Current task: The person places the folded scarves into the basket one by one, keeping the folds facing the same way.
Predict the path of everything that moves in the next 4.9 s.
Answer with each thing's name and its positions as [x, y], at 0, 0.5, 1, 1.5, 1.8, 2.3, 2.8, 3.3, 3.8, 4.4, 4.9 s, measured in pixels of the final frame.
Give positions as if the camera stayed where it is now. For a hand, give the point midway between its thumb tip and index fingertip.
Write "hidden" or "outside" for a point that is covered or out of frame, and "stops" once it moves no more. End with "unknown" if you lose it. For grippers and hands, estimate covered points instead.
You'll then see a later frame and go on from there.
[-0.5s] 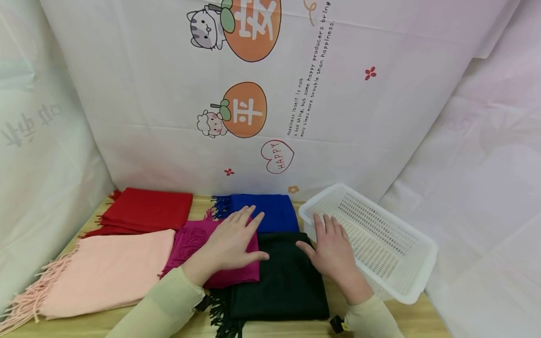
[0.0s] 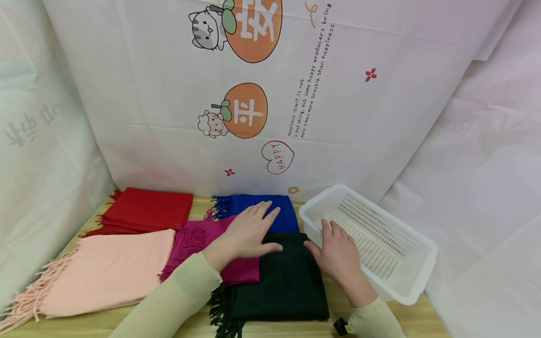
white plastic basket: [369, 242] [369, 242] [369, 243] [369, 242] [370, 243] [370, 242] [369, 241] [366, 239] [362, 235] [361, 232] [363, 230]
left hand: [286, 228] [299, 220] [307, 218] [312, 219] [315, 221] [314, 224] [312, 223] [311, 225] [311, 229] [312, 232] [315, 234]
right hand: [321, 232] [325, 234] [326, 236] [325, 237] [326, 238] [326, 238] [327, 238] [328, 240] [330, 245] [337, 248] [340, 250]

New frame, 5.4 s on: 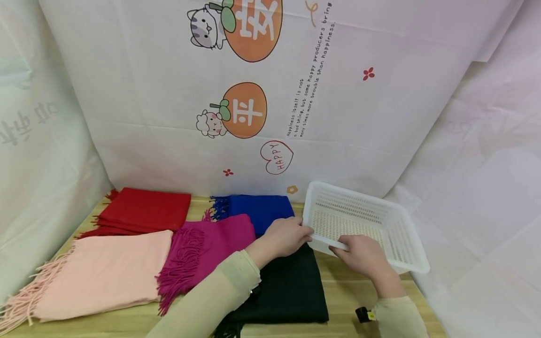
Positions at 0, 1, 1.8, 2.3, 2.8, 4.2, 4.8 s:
left hand: [318, 238] [321, 243] [320, 236] [321, 240] [323, 243] [328, 255] [329, 259]
right hand: [341, 251] [344, 253] [339, 247] [341, 247] [344, 249] [352, 262] [354, 266]

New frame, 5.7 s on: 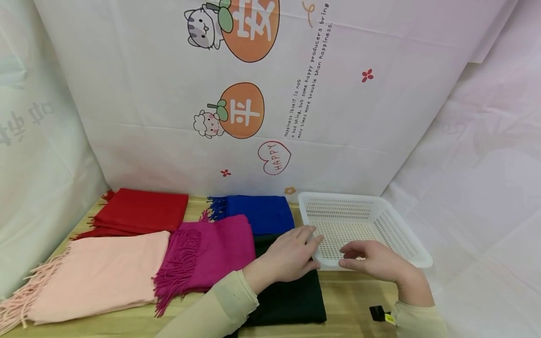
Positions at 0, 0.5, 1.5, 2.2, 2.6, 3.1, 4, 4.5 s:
left hand: [326, 252] [316, 243] [289, 238] [277, 245] [276, 250] [271, 260] [272, 282] [268, 292]
right hand: [345, 258] [333, 240] [316, 237] [307, 240] [304, 244] [298, 249] [292, 260] [288, 268]

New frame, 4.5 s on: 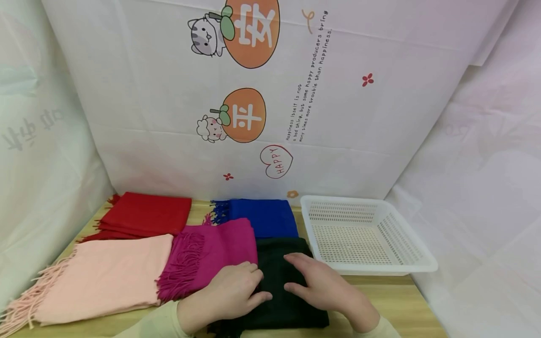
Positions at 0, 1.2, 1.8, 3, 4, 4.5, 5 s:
left hand: [270, 294] [253, 306] [246, 306] [242, 306] [245, 307] stops
right hand: [290, 271] [294, 279] [296, 281] [303, 286] [304, 277] [303, 274] [301, 274]

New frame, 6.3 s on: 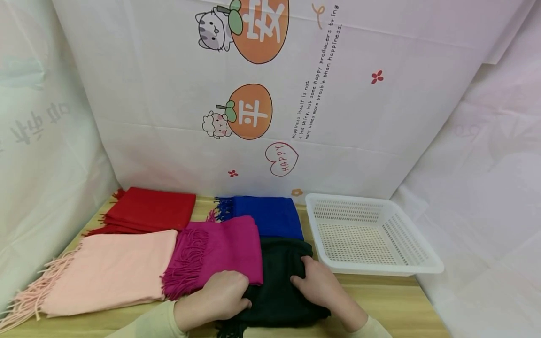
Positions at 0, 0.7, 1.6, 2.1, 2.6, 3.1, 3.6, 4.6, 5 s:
dark green folded scarf: [279, 284] [278, 283] [277, 281] [277, 280] [277, 278] [278, 277] [279, 276] [283, 275] [283, 273]
left hand: [251, 303] [250, 302] [251, 301] [253, 301] [254, 303] [255, 303] [257, 303] [273, 292] [277, 288]
right hand: [302, 269] [298, 263] [295, 258] [295, 253] [295, 251] [296, 250] [298, 248] [300, 245] [300, 243]

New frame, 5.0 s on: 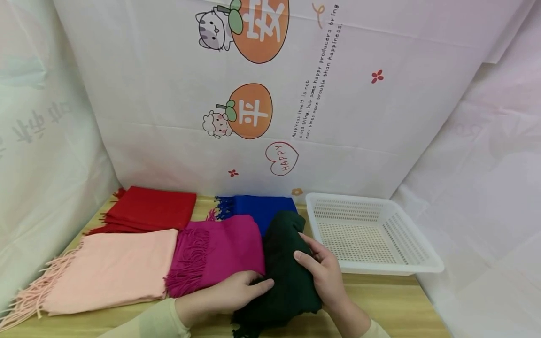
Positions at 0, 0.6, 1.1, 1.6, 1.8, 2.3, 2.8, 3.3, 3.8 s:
dark green folded scarf: [283, 272] [280, 264] [277, 259] [276, 254] [275, 251] [275, 247] [274, 246] [275, 244] [284, 241]
left hand: [277, 287] [275, 270] [273, 262] [268, 251] [265, 247] [260, 240] [258, 238] [259, 236] [270, 231]
right hand: [300, 242] [298, 234] [296, 230] [301, 226] [304, 224] [305, 222] [304, 222] [304, 222] [313, 220]

